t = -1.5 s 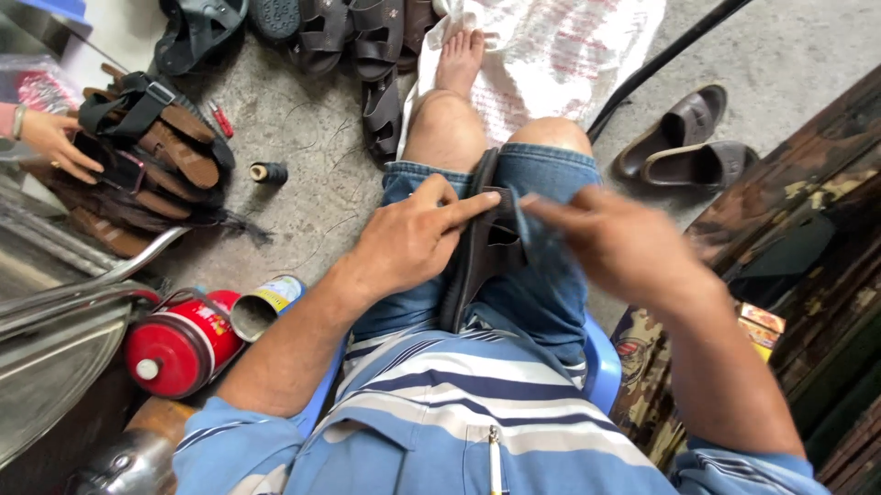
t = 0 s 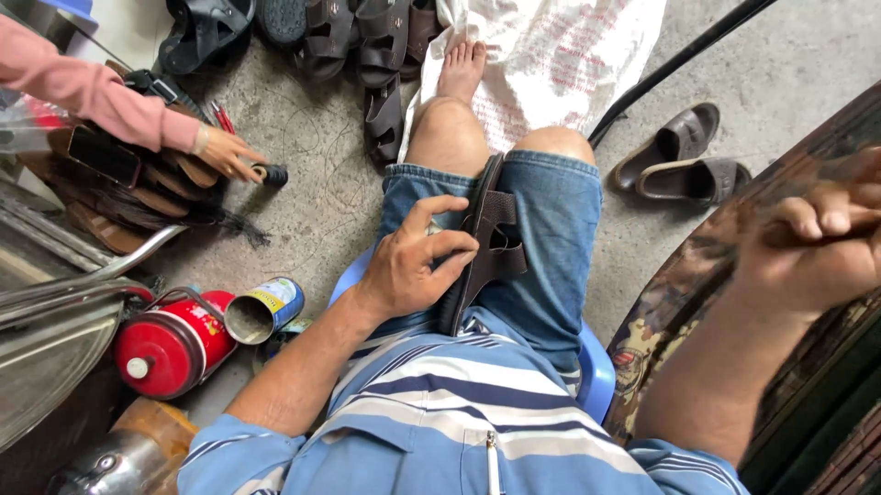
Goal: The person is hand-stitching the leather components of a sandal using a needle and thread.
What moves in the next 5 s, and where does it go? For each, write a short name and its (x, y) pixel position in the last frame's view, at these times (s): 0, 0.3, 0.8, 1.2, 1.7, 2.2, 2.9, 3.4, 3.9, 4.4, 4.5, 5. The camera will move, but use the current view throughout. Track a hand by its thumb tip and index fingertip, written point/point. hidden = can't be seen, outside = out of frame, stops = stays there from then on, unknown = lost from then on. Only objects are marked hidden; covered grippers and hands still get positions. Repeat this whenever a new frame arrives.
dark brown leather sandal: (483, 247) (486, 249) (483, 253) (482, 247) (481, 250) (480, 247) (475, 244) (474, 242) (476, 247) (474, 257) (473, 263) (465, 258)
stitching awl needle: hidden (516, 234) (520, 212) (524, 214) (494, 214) hidden hidden (481, 210) (500, 218) (520, 226) (524, 228) (513, 230)
cigarette: (432, 230) hidden hidden hidden hidden (441, 251) (438, 242) hidden hidden hidden hidden hidden
left hand: (466, 253)/(475, 245) (450, 233)/(460, 217) (462, 239)/(476, 219) (443, 225)/(460, 204) (466, 234)/(460, 192) (477, 239)/(473, 214) (479, 240)/(483, 219) (467, 228)/(475, 219) (457, 224)/(496, 199) (499, 223)/(504, 213) (494, 219)/(500, 209) (480, 215)/(483, 209)
right hand: (874, 181)/(855, 154) (527, 228)/(517, 208) (506, 207)/(505, 196) (502, 212)/(504, 202) (527, 224)/(501, 208) (529, 224)/(490, 205) (506, 216)/(490, 206) (508, 226)/(491, 210) (543, 238)/(510, 209) (548, 233)/(524, 182) (520, 237)/(514, 175) (504, 214)/(497, 200)

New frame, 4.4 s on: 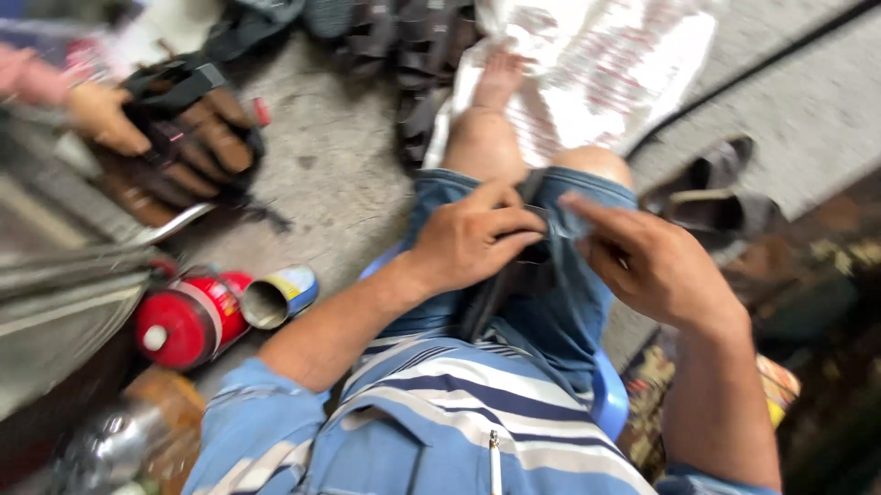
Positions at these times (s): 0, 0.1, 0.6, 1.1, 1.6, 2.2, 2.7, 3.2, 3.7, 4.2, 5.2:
dark brown leather sandal: (507, 268) (505, 274) (497, 269) (499, 267) (518, 256) (521, 260) (521, 255) (512, 258) stops
stitching awl needle: (554, 242) (558, 244) (545, 244) (535, 244) (548, 236) (565, 224) (546, 222) (527, 219) hidden hidden hidden
left hand: (534, 237)/(540, 227) (529, 233)/(537, 223) (515, 227)/(519, 221) (507, 250)/(512, 242) (489, 237)/(500, 205) (494, 257)/(502, 212) (415, 175)/(434, 167) (516, 250)/(510, 202) (514, 245)/(517, 221) (515, 247)/(522, 223) (494, 230)/(540, 204)
right hand: (582, 251)/(563, 198) (553, 253)/(553, 189) (539, 228)/(533, 213) (526, 255)/(534, 244) (682, 237)/(684, 216) (551, 215)/(546, 203) (565, 252)/(564, 199) (552, 233)/(530, 214) (563, 237)/(531, 211) (541, 227)/(533, 214) (567, 248)/(539, 216)

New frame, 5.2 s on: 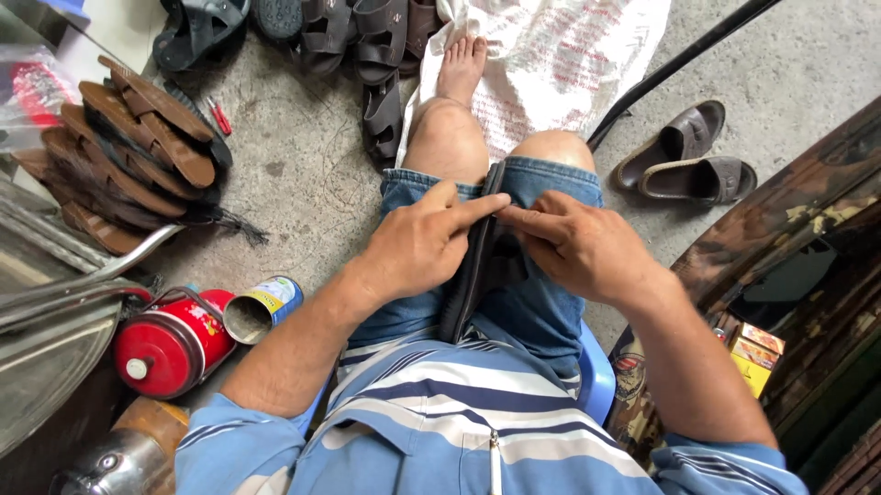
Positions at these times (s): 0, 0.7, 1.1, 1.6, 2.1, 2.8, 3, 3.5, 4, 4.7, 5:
dark brown leather sandal: (480, 253) (478, 276) (462, 278) (476, 265) (481, 258) (483, 257) stops
stitching awl needle: hidden hidden hidden (568, 200) (563, 193) hidden hidden hidden (526, 206) (513, 210) (507, 212)
left hand: (458, 227)/(502, 196) (504, 228)/(508, 206) (494, 239)/(491, 206) (489, 215)/(490, 198) (482, 213)/(481, 200) (479, 243)/(485, 235) (479, 247)/(481, 239) (447, 228)/(458, 212) (470, 254)/(471, 200) (361, 162)/(361, 157) (485, 239)/(481, 200)
right hand: (535, 237)/(504, 207) (556, 239)/(519, 206) (562, 212)/(521, 184) (534, 228)/(528, 172) (524, 196)/(523, 156) (514, 241)/(514, 236) (810, 169)/(796, 148) (533, 207)/(522, 193) (523, 201)/(512, 187) (660, 229)/(683, 169) (540, 230)/(519, 210)

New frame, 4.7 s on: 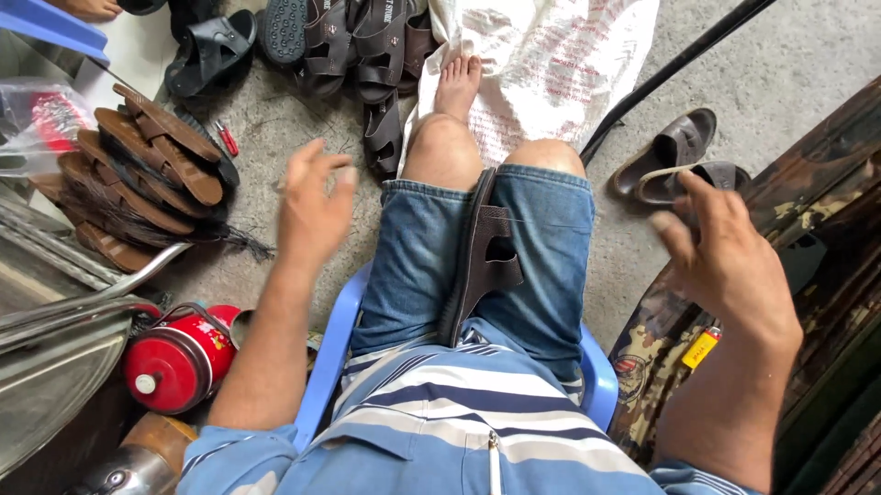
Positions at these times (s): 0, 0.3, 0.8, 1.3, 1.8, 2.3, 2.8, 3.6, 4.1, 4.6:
stitching awl needle: (503, 215) (497, 217) hidden hidden hidden hidden hidden (537, 203) (540, 194) (543, 202)
left hand: (359, 173)/(359, 169) (478, 244)/(472, 206) (474, 240)/(470, 214) (478, 244)/(479, 217) (467, 242)/(470, 220) (462, 222)/(462, 213) (459, 221)/(495, 200) (487, 213)/(491, 200) (488, 211)/(489, 199) (481, 199)/(481, 192)
right hand: (644, 230)/(665, 173) (529, 234)/(508, 215) (525, 227)/(490, 207) (520, 224)/(492, 206) (507, 221)/(493, 209) (505, 225)/(486, 209) (545, 236)/(504, 204) (500, 213)/(500, 186) (505, 202)/(505, 185) (513, 201)/(509, 167)

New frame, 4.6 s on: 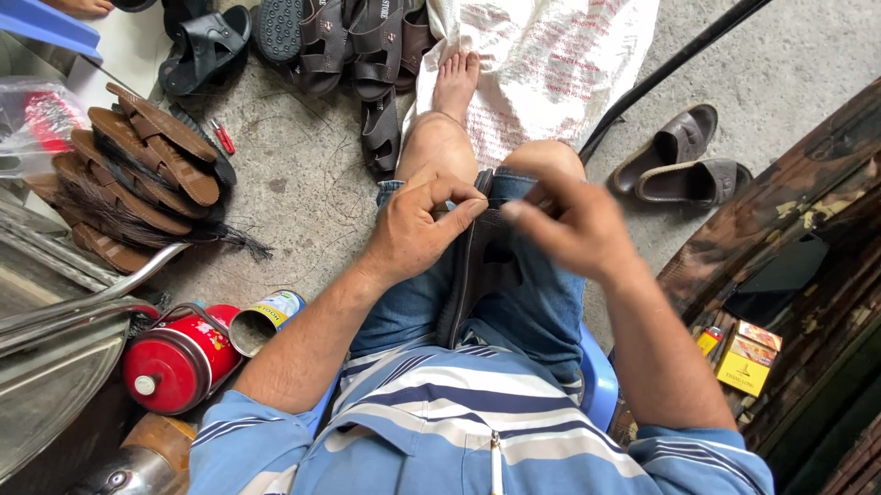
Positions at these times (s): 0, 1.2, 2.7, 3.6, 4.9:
dark brown leather sandal: (476, 260) (485, 261) (498, 254) (472, 243) (469, 244)
left hand: (479, 202)/(479, 195) (440, 232)/(453, 214) (487, 263)/(478, 217) (456, 239)/(445, 213) (459, 248)/(462, 227)
right hand: (512, 204)/(508, 170) (545, 219)/(541, 204) (539, 277)/(524, 260) (503, 228)/(472, 216) (490, 231)/(474, 219)

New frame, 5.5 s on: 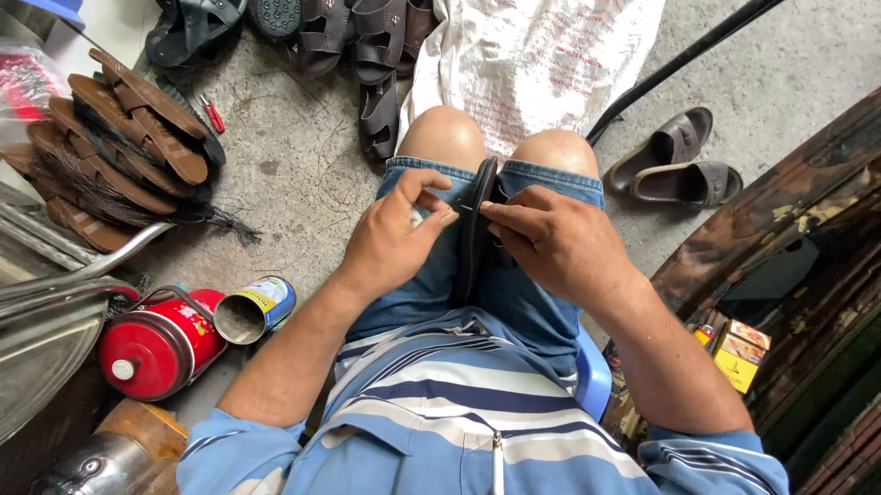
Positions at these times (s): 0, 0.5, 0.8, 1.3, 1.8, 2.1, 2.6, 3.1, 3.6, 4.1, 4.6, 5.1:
stitching awl needle: (474, 209) (509, 226) (533, 238) (490, 216) (505, 237) (514, 249) (524, 239) (528, 223) (533, 205) (536, 209) (510, 207) (485, 205)
cigarette: (416, 217) (425, 218) (430, 219) (440, 221) (437, 224) (436, 224) (434, 222) (432, 224) (430, 227) (434, 234) (438, 240) (440, 244)
left hand: (453, 215)/(452, 186) (484, 232)/(496, 191) (494, 221)/(500, 211) (476, 230)/(478, 226) (463, 237)/(476, 233) (463, 235)/(479, 233) (467, 234)/(476, 232) (445, 228)/(454, 196) (402, 261)/(427, 253) (442, 219)/(459, 196) (464, 229)/(455, 195) (476, 229)/(470, 205)
right hand: (499, 224)/(487, 212) (576, 231)/(543, 195) (551, 250)/(530, 202) (496, 228)/(503, 228) (495, 256)/(490, 264) (474, 256)/(480, 256) (482, 234)/(485, 236) (615, 184)/(635, 159) (505, 196)/(502, 190) (511, 203)/(511, 192) (597, 227)/(571, 192) (519, 212)/(488, 198)

